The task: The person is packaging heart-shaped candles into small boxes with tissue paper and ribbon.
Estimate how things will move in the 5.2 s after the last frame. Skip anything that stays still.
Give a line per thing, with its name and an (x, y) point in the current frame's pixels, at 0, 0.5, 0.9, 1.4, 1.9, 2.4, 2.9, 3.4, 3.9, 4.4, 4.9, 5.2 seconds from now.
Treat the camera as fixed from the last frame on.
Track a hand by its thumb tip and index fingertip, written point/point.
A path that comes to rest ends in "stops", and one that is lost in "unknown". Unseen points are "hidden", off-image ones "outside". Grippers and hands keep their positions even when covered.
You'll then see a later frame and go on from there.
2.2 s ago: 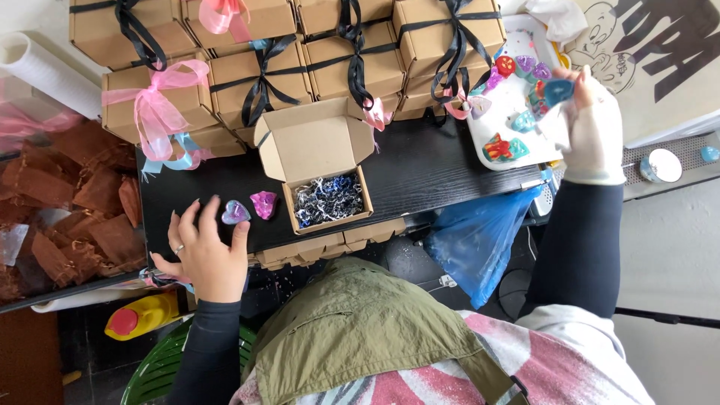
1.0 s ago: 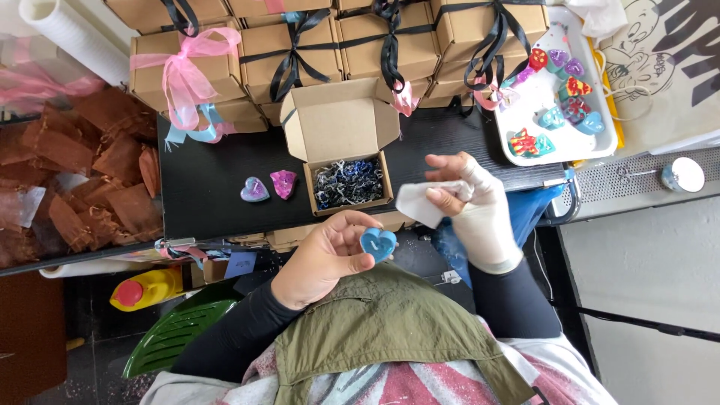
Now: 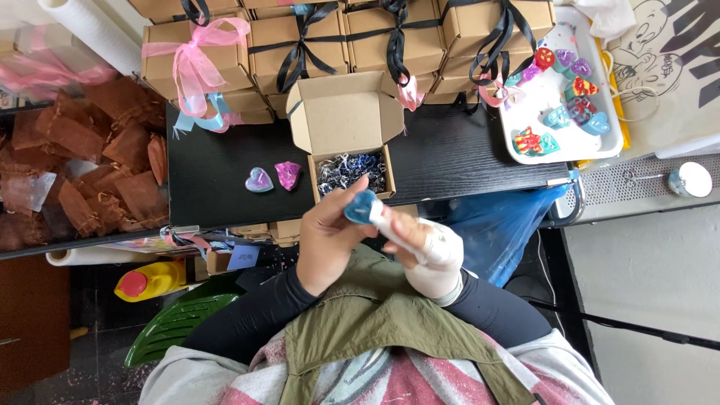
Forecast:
blue heart candle: (361, 208) (385, 239) (391, 250) (366, 247) (298, 215) (286, 204) stops
white tissue: (388, 227) (378, 230) (390, 257) (395, 252) (479, 173) (538, 99) (540, 105) stops
left hand: (377, 233)/(366, 182) (394, 259)/(399, 219) (393, 291)/(409, 231) (380, 269)/(376, 225) (323, 235)/(299, 196) (302, 210)/(278, 184) (190, 178)/(169, 162) (104, 227)/(58, 220) (98, 229)/(77, 229) outside (64, 163)/(8, 158) (91, 175)/(74, 169)
right hand: (406, 225)/(394, 213) (413, 241)/(377, 197) (408, 257)/(368, 228) (382, 249)/(383, 250) (508, 185)/(488, 169) (524, 121)/(546, 93) (414, 173)/(422, 157) (406, 172)/(417, 160) (406, 169)/(417, 161) (404, 165)/(415, 157) stops

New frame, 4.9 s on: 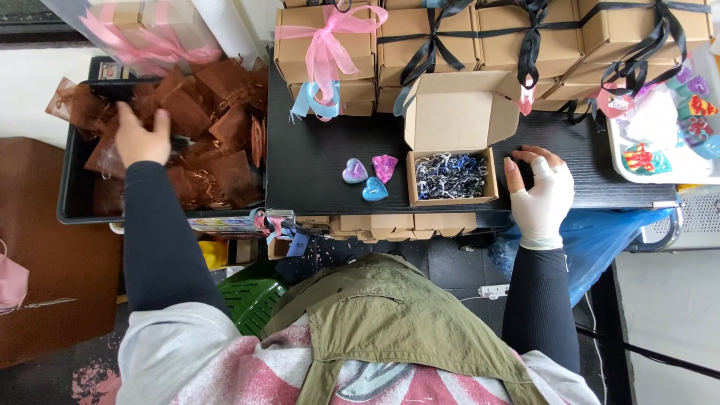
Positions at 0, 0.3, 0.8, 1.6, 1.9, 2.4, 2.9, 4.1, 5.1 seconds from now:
bunch of brown organza pouches: hidden (165, 115) (128, 101) (105, 79) (134, 128) stops
left hand: (162, 115)/(115, 103) (183, 131)/(169, 122) (131, 114)/(128, 124) (108, 107)/(101, 82) (207, 145)/(226, 142) (205, 156)/(200, 150) (254, 181)/(239, 165) (261, 180)/(250, 167) (173, 131)/(195, 125)

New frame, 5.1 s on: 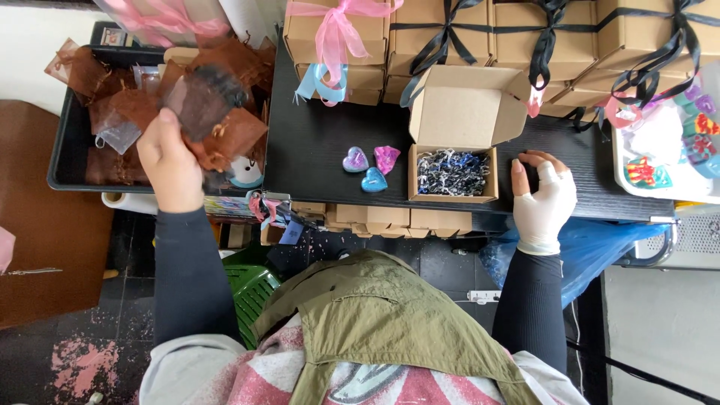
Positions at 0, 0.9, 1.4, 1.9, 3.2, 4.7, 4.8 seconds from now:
brown organza pouch: (231, 137) (428, 166) (477, 172) (469, 169) (434, 238) (434, 215) (430, 213)
black organza pouch: (205, 99) (341, 153) (199, 72) (195, 78) hidden (350, 219) (346, 214)
left hand: (173, 113)/(196, 108) (305, 165)/(319, 156) (171, 83)/(177, 91) (171, 85)/(183, 86) (402, 224)/(412, 212) (351, 183)/(354, 185) (339, 179)/(342, 177)
right hand: (517, 162)/(523, 159) (437, 214)/(435, 173) (487, 198)/(479, 173) (483, 192)/(473, 171) (481, 218)/(459, 224) (453, 227)/(472, 225) (447, 223)/(465, 222)

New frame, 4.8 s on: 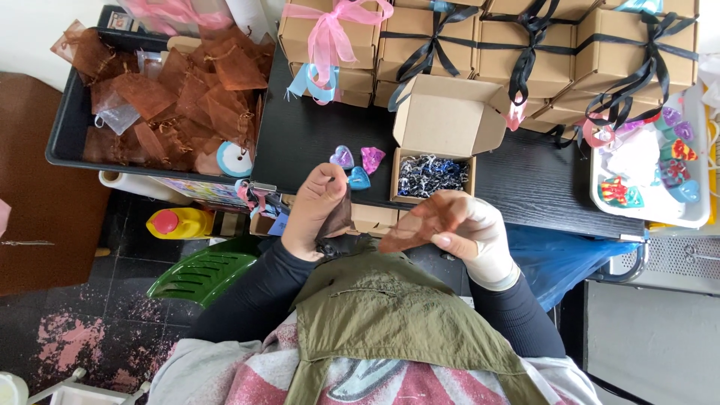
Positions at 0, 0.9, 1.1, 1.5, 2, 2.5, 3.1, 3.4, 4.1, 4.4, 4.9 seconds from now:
blue heart candle: (358, 178) (354, 184) (357, 176) (362, 162) (367, 148) stops
pink candle: (372, 159) (372, 159) hidden hidden hidden (395, 218) (436, 228) (438, 235) (416, 225) (415, 219) (425, 262)
brown organza pouch: (421, 225) (327, 215) (297, 198) (299, 204) (309, 207) (336, 218) (385, 216) (402, 226) (409, 216) (409, 212) (424, 255)
black organza pouch: (338, 219) (321, 255) hidden hidden hidden hidden hidden hidden hidden hidden (386, 281)
open cardboard box with shredded paper: (433, 177) (433, 177) (433, 177) (441, 182) (453, 181) stops
left hand: (333, 185)/(337, 183) (346, 239)/(346, 215) (309, 206)/(295, 182) (308, 205)/(297, 186) (316, 214)/(308, 188) (344, 221)/(340, 195) (387, 222)/(391, 197) (400, 227)/(407, 202) (430, 242)/(418, 216) (431, 233)/(412, 202) (393, 248)/(428, 247)
right hand: (436, 237)/(454, 236) (354, 196)/(357, 175) (342, 202)/(339, 151) (351, 192)/(354, 148) (391, 178)/(372, 140) (394, 211)/(390, 194) (428, 252)/(424, 204) (430, 265)/(437, 209) (408, 258)/(430, 231) (417, 237)/(427, 232) (442, 268)/(457, 254)

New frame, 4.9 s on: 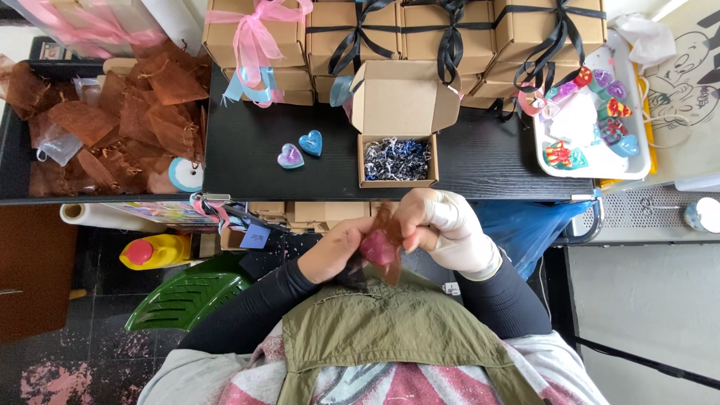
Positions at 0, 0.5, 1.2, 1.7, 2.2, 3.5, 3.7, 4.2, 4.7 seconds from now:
pink candle: (377, 247) (377, 245) (374, 250) (371, 243) (379, 255) (400, 217) (394, 192) (412, 159) (381, 171)
brown organza pouch: (382, 242) (383, 232) (382, 241) (376, 232) (385, 245) (401, 216) (401, 194) (415, 162) (385, 173)
black organza pouch: (353, 273) (356, 271) (356, 270) (351, 259) hidden (358, 266) (366, 250) hidden hidden
left hand: (354, 240)/(392, 234) (373, 220)/(383, 225) (373, 222)/(383, 250) (351, 199)/(389, 200) (369, 208)/(383, 175) (378, 217)/(397, 198) (390, 218)/(383, 166) (390, 201)/(378, 190) (375, 202)/(371, 202)
right hand: (396, 251)/(409, 234) (400, 239)/(406, 214) (387, 252)/(396, 220) (400, 231)/(401, 219) (396, 229)/(389, 207) (424, 205)/(426, 199) (420, 193)/(426, 188) (433, 170)/(434, 166) (401, 176)/(399, 172)

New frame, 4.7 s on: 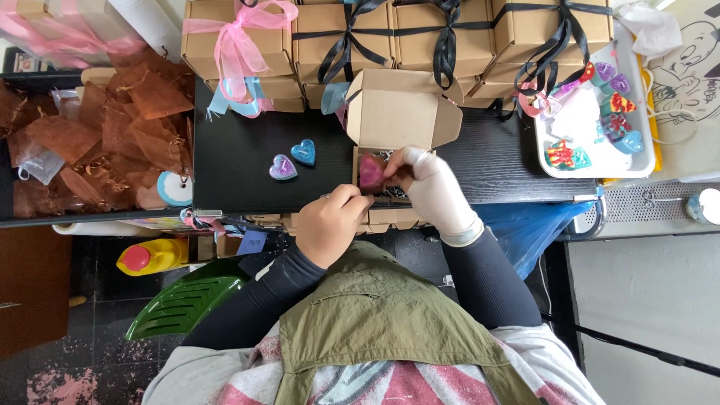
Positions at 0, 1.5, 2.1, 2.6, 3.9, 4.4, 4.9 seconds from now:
purple and teal heart candle: (282, 168) (285, 164) (381, 229) (394, 253) (448, 227) (407, 256) (417, 265)
black organza pouch: hidden hidden hidden (352, 217) (363, 251) (369, 250) (382, 250)
left hand: (367, 204)/(363, 203) (307, 175)/(270, 149) (387, 257)/(383, 202) (337, 174)/(337, 157) (349, 216)/(345, 211) (366, 226)/(355, 217) (365, 259)/(406, 215)
right hand: (393, 175)/(390, 172) (435, 180)/(442, 180) (409, 238)/(376, 185) (398, 279)/(378, 234) (453, 250)/(433, 209) (412, 285)/(391, 243) (417, 278)/(393, 255)

